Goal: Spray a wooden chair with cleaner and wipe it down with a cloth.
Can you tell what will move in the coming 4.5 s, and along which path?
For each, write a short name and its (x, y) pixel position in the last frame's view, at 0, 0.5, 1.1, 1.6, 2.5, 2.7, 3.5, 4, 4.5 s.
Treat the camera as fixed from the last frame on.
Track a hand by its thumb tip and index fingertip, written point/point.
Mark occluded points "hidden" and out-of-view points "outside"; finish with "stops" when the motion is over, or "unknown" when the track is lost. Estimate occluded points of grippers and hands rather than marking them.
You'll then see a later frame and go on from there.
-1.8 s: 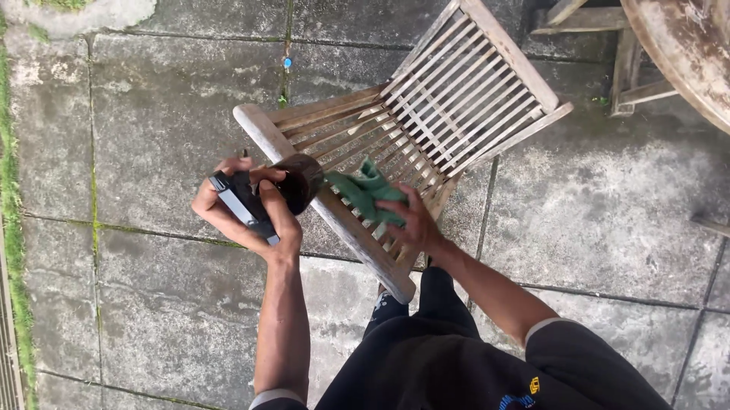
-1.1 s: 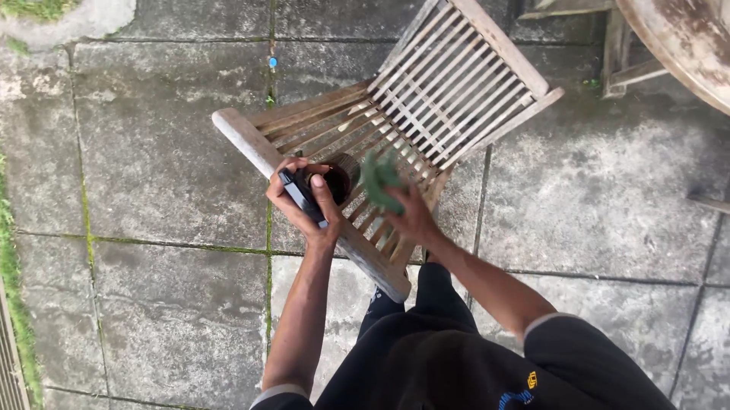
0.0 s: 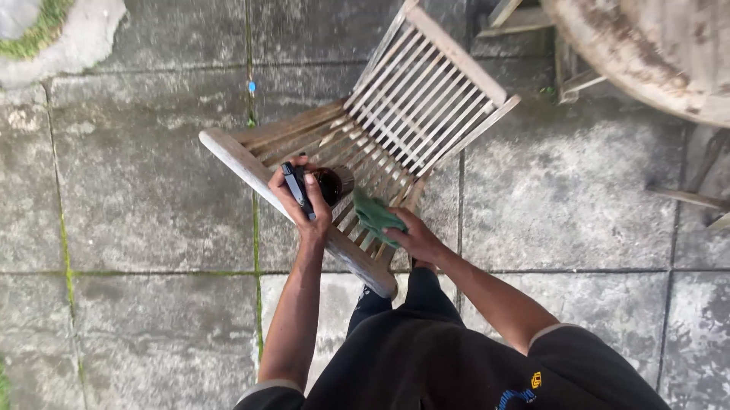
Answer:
brown spray bottle with black trigger: (319, 187) (373, 202) (440, 152) (439, 162) (431, 137) (428, 134) (400, 135) (403, 121) (407, 106)
green cloth: (378, 218) (422, 169) (454, 92) (460, 67) (450, 115) (460, 102) (416, 70) (392, 79) (360, 93)
left hand: (309, 175)/(290, 164) (371, 187)/(376, 161) (437, 134)/(438, 111) (436, 135)/(438, 98) (424, 122)/(420, 81) (422, 125)/(412, 96) (396, 137)/(384, 118) (399, 122)/(389, 102) (404, 107)/(394, 90)
right hand: (387, 228)/(385, 206) (440, 152)/(418, 151) (458, 79)/(462, 53) (473, 52)/(471, 35) (467, 111)/(464, 85) (467, 89)/(462, 81) (399, 86)/(400, 61) (393, 88)/(377, 80) (364, 102)/(345, 96)

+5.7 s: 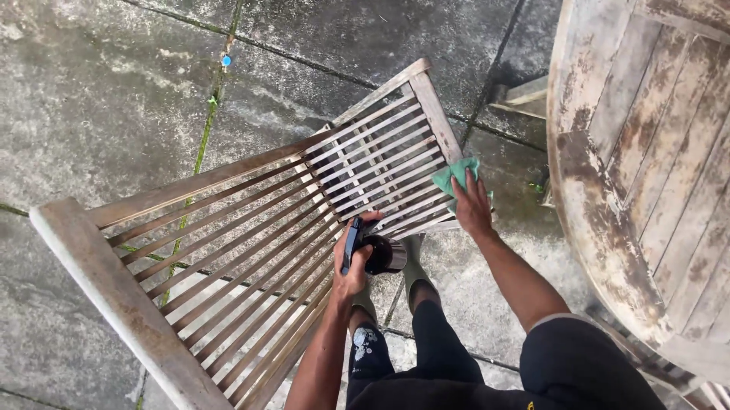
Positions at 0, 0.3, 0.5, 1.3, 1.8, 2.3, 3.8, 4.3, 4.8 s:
brown spray bottle with black trigger: (374, 252) (343, 266) (327, 274) (352, 283) (331, 304) (358, 299) (356, 308) (363, 311) (415, 301)
green cloth: (459, 179) (428, 132) (347, 160) (453, 138) (344, 196) (448, 149) (440, 198) (379, 237) (476, 215)
left hand: (368, 255)/(375, 219) (335, 271)/(340, 233) (319, 280)/(321, 241) (345, 289)/(350, 250) (325, 309)/(327, 269) (352, 304)/(357, 265) (349, 313)/(349, 274) (358, 310)/(359, 273) (412, 301)/(419, 267)
right hand: (460, 197)/(453, 173) (414, 146)/(414, 119) (345, 176)/(335, 153) (448, 155)/(453, 129) (348, 220)/(336, 200) (448, 173)/(445, 152) (433, 221)/(431, 197) (389, 252)/(379, 244) (457, 233)/(466, 217)

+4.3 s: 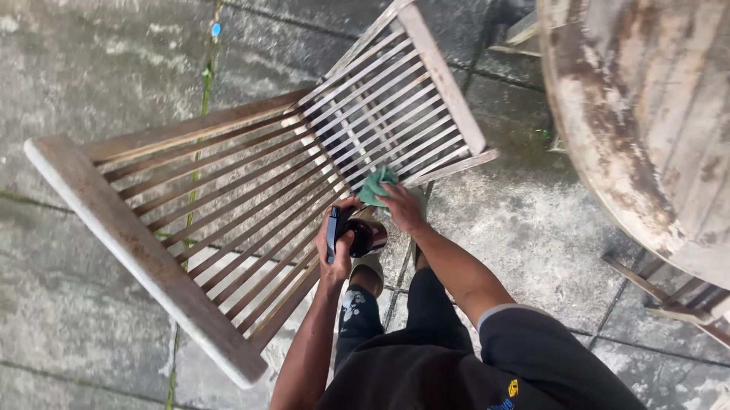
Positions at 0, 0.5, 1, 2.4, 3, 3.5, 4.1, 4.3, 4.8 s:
brown spray bottle with black trigger: (357, 236) (407, 223) (403, 215) (336, 195) (292, 231) (216, 278) (185, 295) (180, 290) (182, 280)
green cloth: (378, 186) (475, 154) (479, 139) (413, 66) (286, 140) (213, 124) (94, 142) (82, 151) (276, 99)
left hand: (351, 234)/(351, 201) (404, 222)/(410, 190) (398, 215)/(402, 183) (333, 199)/(330, 166) (287, 236)/(280, 205) (212, 285)/(185, 247) (181, 292)/(144, 260) (171, 291)/(137, 255) (168, 286)/(147, 248)
right hand: (389, 200)/(378, 192) (457, 176)/(465, 157) (468, 161)/(475, 146) (405, 89)/(408, 66) (281, 139)/(273, 123) (230, 137)/(207, 124) (128, 167)/(99, 144) (129, 176)/(98, 152) (285, 115)/(277, 96)

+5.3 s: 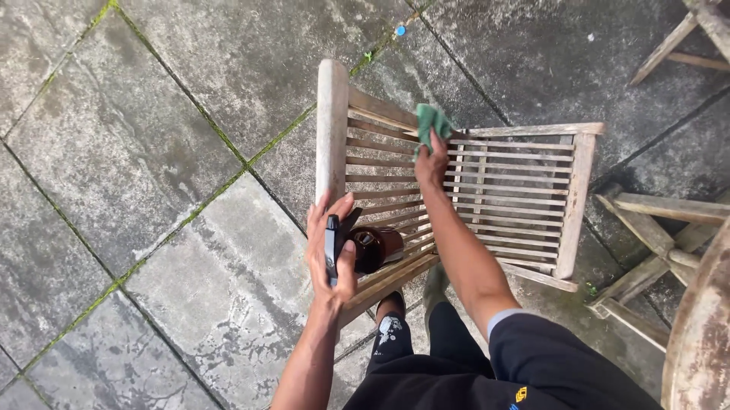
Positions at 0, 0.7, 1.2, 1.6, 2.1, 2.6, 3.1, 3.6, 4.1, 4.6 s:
brown spray bottle with black trigger: (364, 247) (337, 320) (356, 290) (360, 286) (345, 338) (353, 347) (363, 332) (352, 373) (357, 375) (346, 388)
green cloth: (431, 125) (324, 209) (414, 133) (452, 151) (386, 151) (377, 171) (450, 177) (377, 184) (402, 203) (442, 204)
left hand: (353, 242)/(351, 201) (326, 325)/(335, 272) (336, 299)/(349, 253) (342, 295)/(354, 252) (326, 340)/(345, 286) (335, 347)/(344, 292) (341, 337)/(344, 286) (338, 374)/(338, 313) (338, 377)/(337, 316) (331, 389)/(336, 326)
right hand: (425, 144)/(432, 125) (341, 230)/(330, 209) (415, 152)/(415, 131) (449, 168)/(453, 147) (385, 174)/(389, 148) (377, 196)/(375, 169) (443, 194)/(448, 170) (380, 211)/(379, 182) (399, 225)/(400, 199) (437, 210)/(442, 194)

